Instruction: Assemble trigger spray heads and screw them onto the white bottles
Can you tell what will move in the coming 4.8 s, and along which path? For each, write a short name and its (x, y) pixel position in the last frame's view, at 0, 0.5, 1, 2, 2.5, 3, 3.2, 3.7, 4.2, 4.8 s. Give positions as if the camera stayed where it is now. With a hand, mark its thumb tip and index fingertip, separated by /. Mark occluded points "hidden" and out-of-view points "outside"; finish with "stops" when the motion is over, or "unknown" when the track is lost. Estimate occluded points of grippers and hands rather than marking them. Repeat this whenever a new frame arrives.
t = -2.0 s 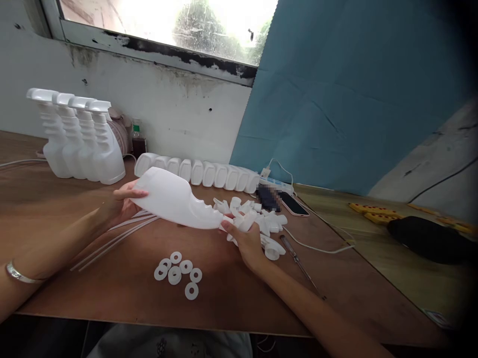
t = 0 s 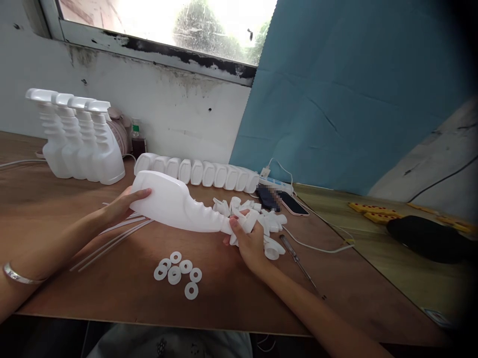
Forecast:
white bottle with trigger spray head: (179, 206) (180, 206) (191, 220) hidden hidden (158, 194) (193, 232) (192, 230) (202, 224) (84, 109)
left hand: (153, 186)/(160, 188) (158, 209)/(158, 189) (155, 239)/(175, 223) unknown
right hand: (230, 216)/(235, 220) (256, 204)/(237, 211) (257, 200)/(241, 215) (230, 219)/(214, 236) (224, 220)/(212, 241) (209, 266)/(198, 225) (211, 277)/(193, 242) (206, 275)/(192, 242) (208, 262)/(196, 236) (206, 246)/(198, 231)

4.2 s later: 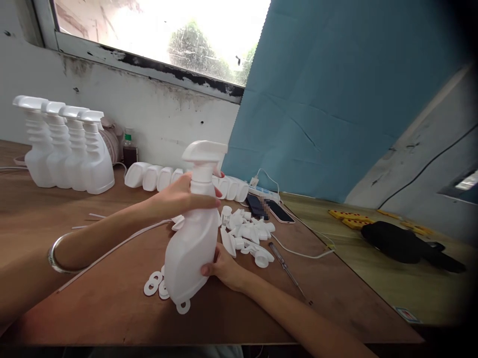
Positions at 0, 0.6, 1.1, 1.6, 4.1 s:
white bottle with trigger spray head: (196, 234) (80, 120) (95, 155) (115, 161) hidden
white trigger spray head: (178, 223) (178, 223) (178, 223) (178, 223) (190, 230)
left hand: (222, 201)/(221, 194) (99, 123)/(66, 108) (113, 144)/(90, 132) (125, 156)/(109, 137) (191, 226)/(184, 233)
right hand: (200, 272)/(189, 246) (199, 255)/(190, 241) (198, 257)/(189, 250) (197, 258)/(188, 252) (182, 238)/(187, 224)

